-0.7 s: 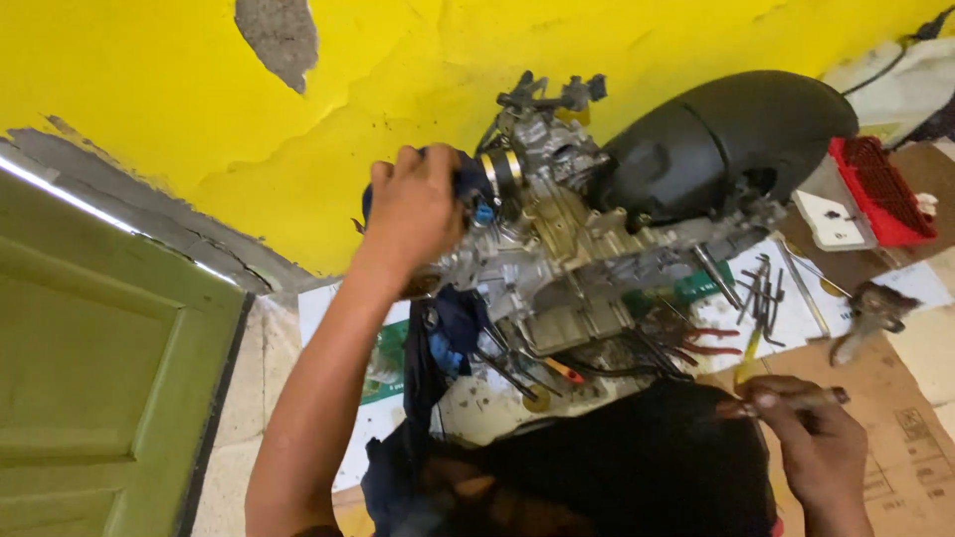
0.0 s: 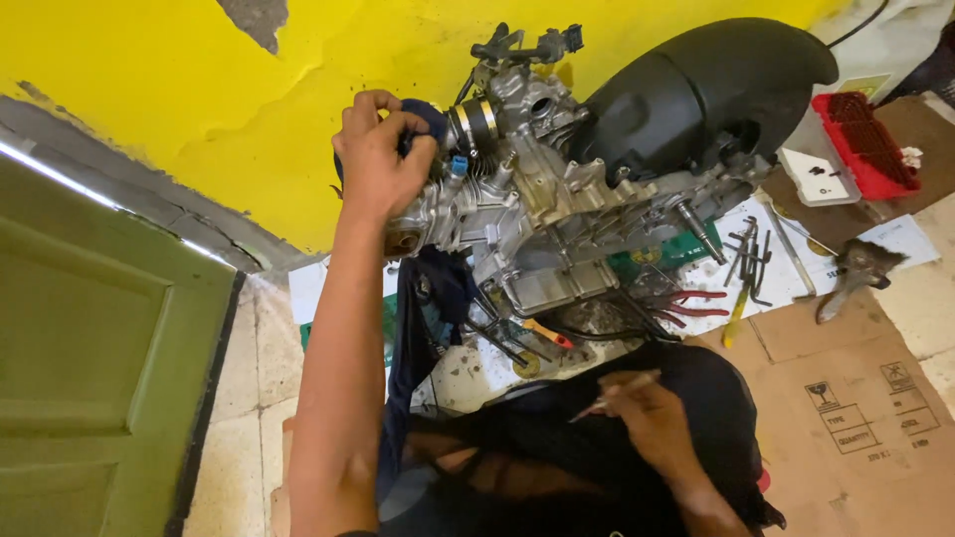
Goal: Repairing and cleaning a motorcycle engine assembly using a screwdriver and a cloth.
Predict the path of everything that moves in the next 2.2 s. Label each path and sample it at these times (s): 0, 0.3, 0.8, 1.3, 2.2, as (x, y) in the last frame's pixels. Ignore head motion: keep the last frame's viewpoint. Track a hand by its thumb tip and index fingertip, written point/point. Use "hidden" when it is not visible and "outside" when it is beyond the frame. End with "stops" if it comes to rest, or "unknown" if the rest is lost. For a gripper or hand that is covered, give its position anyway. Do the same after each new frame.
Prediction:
dark blue cloth: (418, 122) (411, 124) (414, 123) (411, 128) (401, 137)
screwdriver with worn reddish handle: (616, 395) (633, 396) (604, 192) (449, 73) (433, 145)
right hand: (615, 389)/(606, 387) (626, 397)/(622, 395) (582, 187)/(568, 212) (430, 83)/(456, 108) (413, 140)/(413, 136)

